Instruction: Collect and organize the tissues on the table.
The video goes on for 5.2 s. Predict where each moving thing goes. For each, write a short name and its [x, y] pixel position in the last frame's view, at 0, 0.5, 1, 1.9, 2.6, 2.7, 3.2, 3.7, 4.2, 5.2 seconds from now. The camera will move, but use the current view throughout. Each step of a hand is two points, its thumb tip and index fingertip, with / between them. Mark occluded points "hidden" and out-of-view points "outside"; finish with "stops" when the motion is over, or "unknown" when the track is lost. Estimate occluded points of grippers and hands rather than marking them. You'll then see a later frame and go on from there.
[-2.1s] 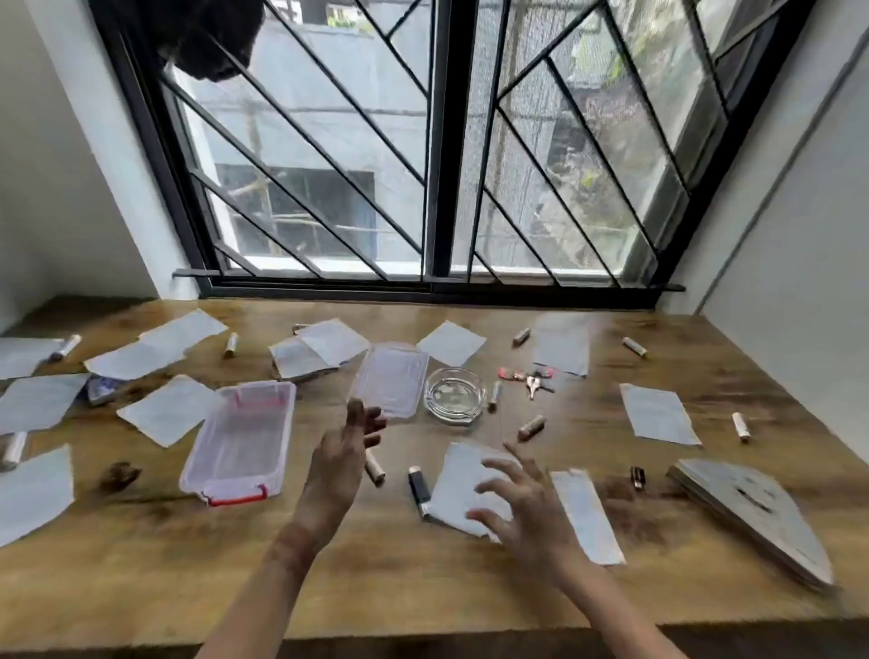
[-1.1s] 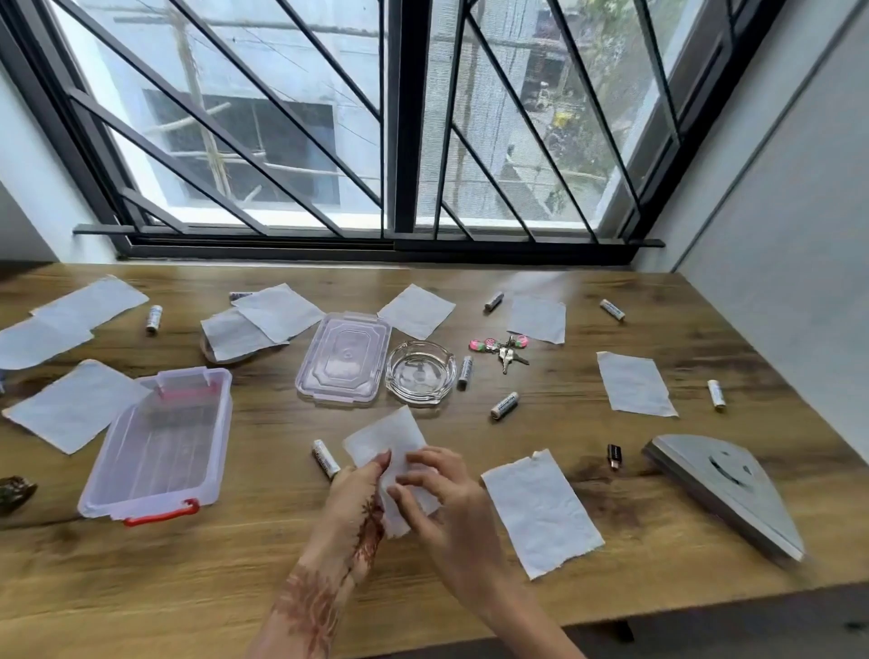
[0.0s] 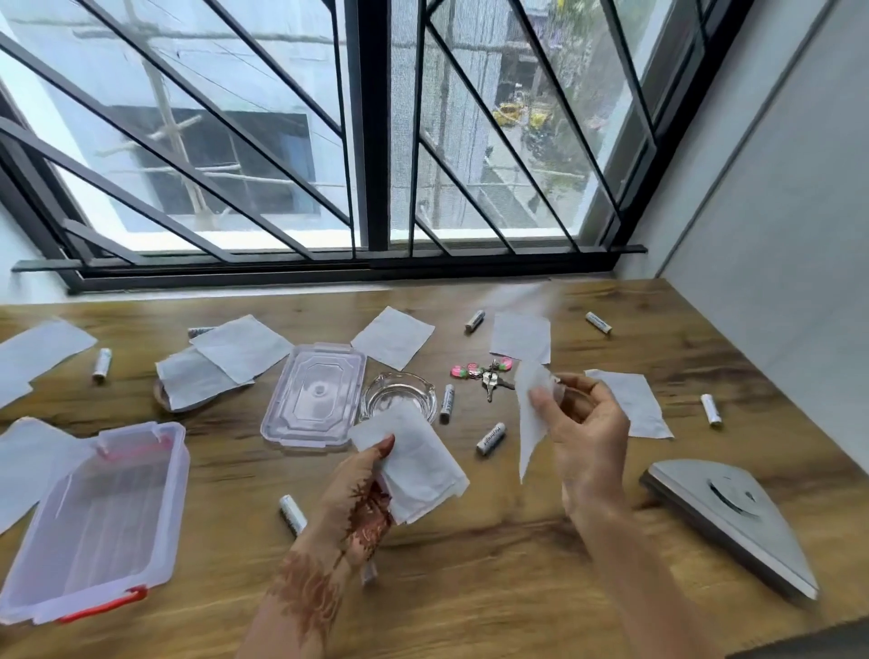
stack of white tissues: [414, 462] [449, 455] [492, 413] [514, 413] [489, 394] [487, 394] [482, 395] [463, 384] [401, 405] [278, 429]
white tissue: [531, 412] [475, 404] hidden hidden hidden hidden hidden hidden hidden hidden
white tissue: [635, 404] [635, 404] [635, 404] [572, 332] hidden hidden hidden hidden hidden hidden
white tissue: [521, 337] [521, 337] [521, 337] [521, 337] [521, 337] [520, 332] [528, 321] [456, 375] hidden hidden
white tissue: [392, 337] [392, 337] [392, 337] [392, 337] [392, 337] [392, 337] [392, 337] [392, 337] [390, 338] [313, 350]
left hand: [402, 433]/[419, 434] [433, 378]/[472, 393] [483, 399]/[496, 392] [501, 398]/[514, 392] [474, 383]/[491, 374] [470, 382]/[487, 374] [463, 382]/[482, 373] [442, 359]/[492, 365] [377, 394]/[393, 383] [238, 410]/[272, 426]
right hand: [531, 385]/[555, 376] [461, 449]/[448, 430] [594, 401]/[592, 388] [571, 357]/[577, 363] [533, 342]/[529, 338] [534, 348]/[531, 341] [544, 329]/[542, 331] [461, 409]/[453, 416] [424, 326]/[430, 330] [296, 385]/[293, 376]

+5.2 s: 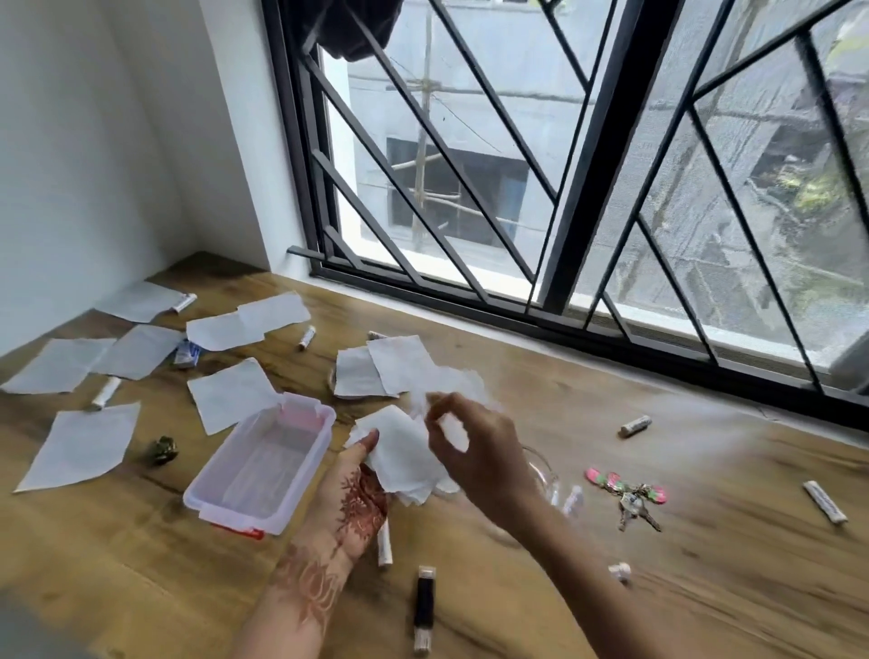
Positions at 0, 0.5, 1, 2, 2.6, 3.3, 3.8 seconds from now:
stack of white tissues: [401, 454] [340, 420] [315, 391] [282, 380] [264, 374] [217, 379] [143, 398]
white tissue: [402, 363] [402, 363] [400, 361] [285, 375] hidden hidden hidden
white tissue: [357, 372] [357, 372] [357, 372] [357, 372] [361, 368] [224, 371] hidden
left hand: [377, 424]/[397, 449] [325, 407]/[332, 419] [301, 380]/[310, 378] [274, 361]/[298, 368] [252, 354]/[264, 357] [210, 349]/[241, 346] [127, 377]/[150, 379]
right hand: [428, 426]/[429, 419] [387, 378]/[389, 378] [426, 380]/[425, 386] [307, 356]/[308, 356] [382, 379]/[386, 382] [216, 368]/[230, 376] [246, 356]/[252, 372]

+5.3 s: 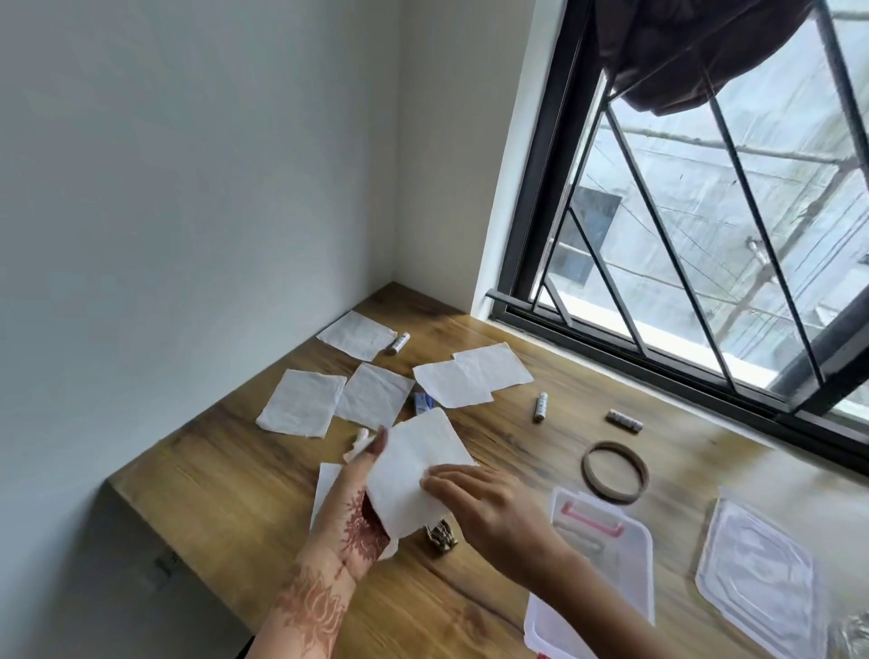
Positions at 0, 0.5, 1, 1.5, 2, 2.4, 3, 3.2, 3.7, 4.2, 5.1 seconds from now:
stack of white tissues: [407, 472] [396, 448] [386, 430] [376, 422] [378, 425] [368, 428] [321, 444] [296, 450] [274, 464] [296, 469] [287, 463]
white tissue: [451, 383] [440, 378] [447, 349] [389, 408] hidden hidden hidden hidden hidden hidden hidden
white tissue: [493, 367] [493, 367] [493, 367] [493, 367] [487, 367] [462, 360] [327, 430] hidden hidden hidden hidden
white tissue: [330, 497] [330, 497] [330, 497] [330, 497] [330, 497] [330, 497] [330, 497] [330, 497] [343, 518] [370, 391] hidden
right hand: [436, 500]/[422, 479] [445, 405]/[447, 380] [445, 368]/[446, 378] [383, 441]/[374, 426] [484, 393]/[485, 392] [459, 371]/[460, 376] [329, 441]/[336, 435] [391, 451]/[392, 446] [384, 464]/[383, 471] [386, 383]/[387, 386] [376, 422]/[372, 403]

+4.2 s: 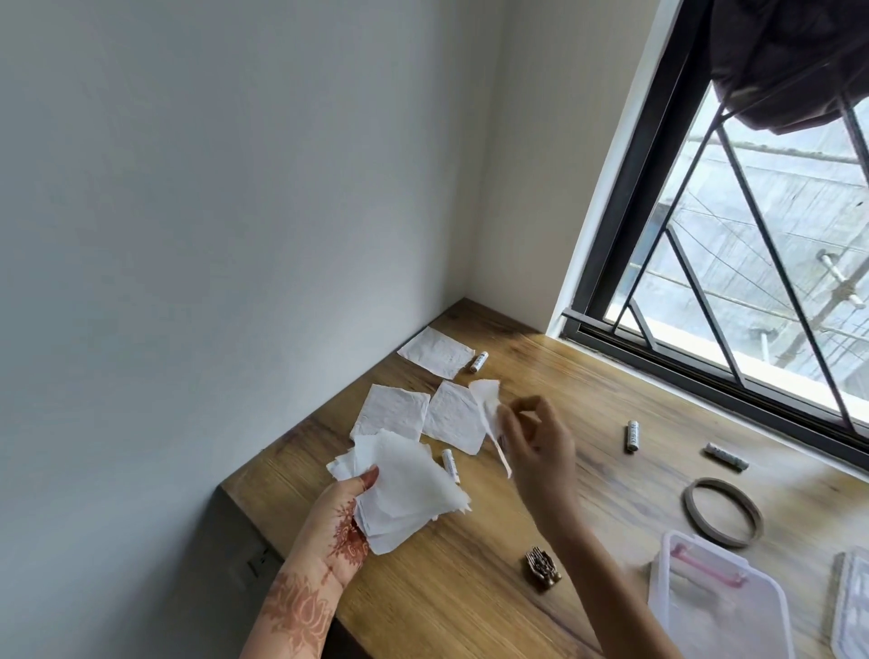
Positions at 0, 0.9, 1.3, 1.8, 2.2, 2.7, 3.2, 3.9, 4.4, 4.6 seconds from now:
stack of white tissues: [403, 489] [388, 481] [384, 480] [376, 474] [362, 478] [354, 472] [360, 460] [372, 421] [374, 401] [382, 400]
white tissue: [456, 416] [457, 415] [464, 402] [385, 458] hidden hidden hidden hidden hidden hidden
white tissue: [391, 413] [391, 413] [391, 413] [391, 413] [391, 413] [394, 415] [377, 399] hidden hidden hidden
left hand: [383, 465]/[398, 470] [361, 463]/[361, 472] [359, 461]/[365, 467] [340, 430]/[379, 435] [263, 470]/[280, 483] [207, 492]/[215, 499] [348, 423]/[378, 427] [350, 401]/[354, 409] [351, 380]/[362, 390] [365, 378]/[368, 382]
right hand: [498, 409]/[500, 413] [465, 443]/[459, 423] [481, 412]/[478, 416] [376, 455]/[373, 450] [401, 404]/[404, 407] [418, 420]/[419, 422] [379, 438]/[379, 431] [433, 370]/[437, 368] [426, 355]/[425, 367] [435, 344]/[430, 348]

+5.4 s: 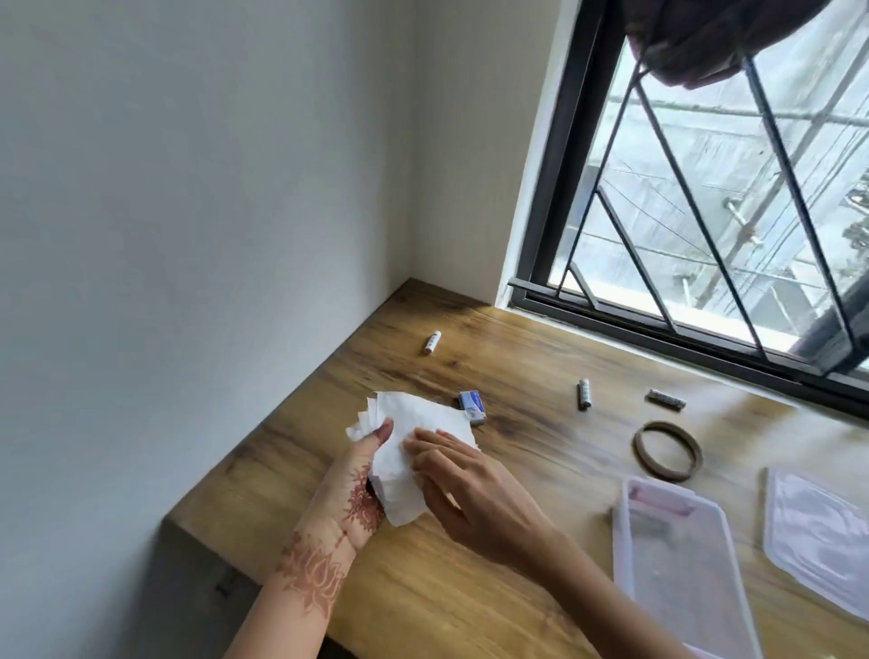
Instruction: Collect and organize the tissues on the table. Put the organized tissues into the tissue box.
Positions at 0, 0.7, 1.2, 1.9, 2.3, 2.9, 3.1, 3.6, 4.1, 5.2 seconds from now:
stack of white tissues: [407, 448] [618, 601] outside outside outside outside outside outside outside outside
left hand: [396, 416]/[425, 429] [604, 566]/[619, 571] outside outside outside outside outside outside outside outside
right hand: [416, 470]/[408, 459] [757, 615]/[731, 591] outside outside outside outside outside outside outside outside

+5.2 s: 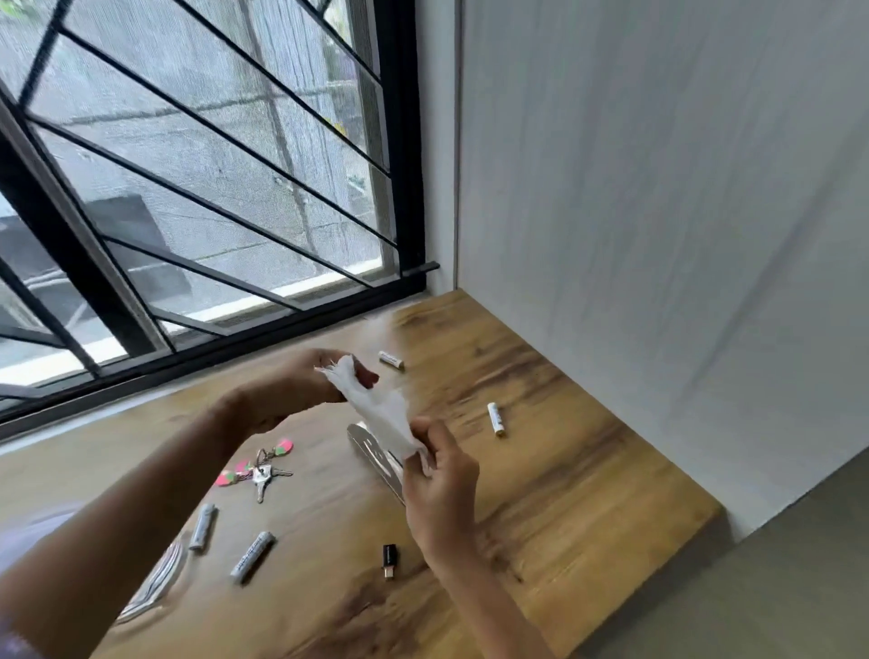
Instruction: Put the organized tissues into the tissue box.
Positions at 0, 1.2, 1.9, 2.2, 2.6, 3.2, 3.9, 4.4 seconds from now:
stack of white tissues: [377, 408] [351, 411] [380, 434] [387, 438] [390, 441] [423, 358] [476, 279] [479, 284]
fan-shaped metal tissue holder: [376, 459] [376, 459] [376, 459] [376, 459] [377, 464] [408, 376] [468, 297] [471, 302]
left hand: [360, 397]/[377, 388] [317, 387]/[329, 396] [346, 413]/[358, 415] [346, 419]/[357, 413] [372, 477]/[360, 440] [410, 419]/[427, 365] [482, 320]/[491, 286] [484, 319]/[478, 294]
right hand: [407, 447]/[396, 426] [385, 458]/[378, 442] [405, 472]/[403, 452] [396, 473]/[408, 451] [385, 488]/[412, 447] [428, 406]/[436, 383] [480, 311]/[485, 297] [483, 315]/[483, 307]

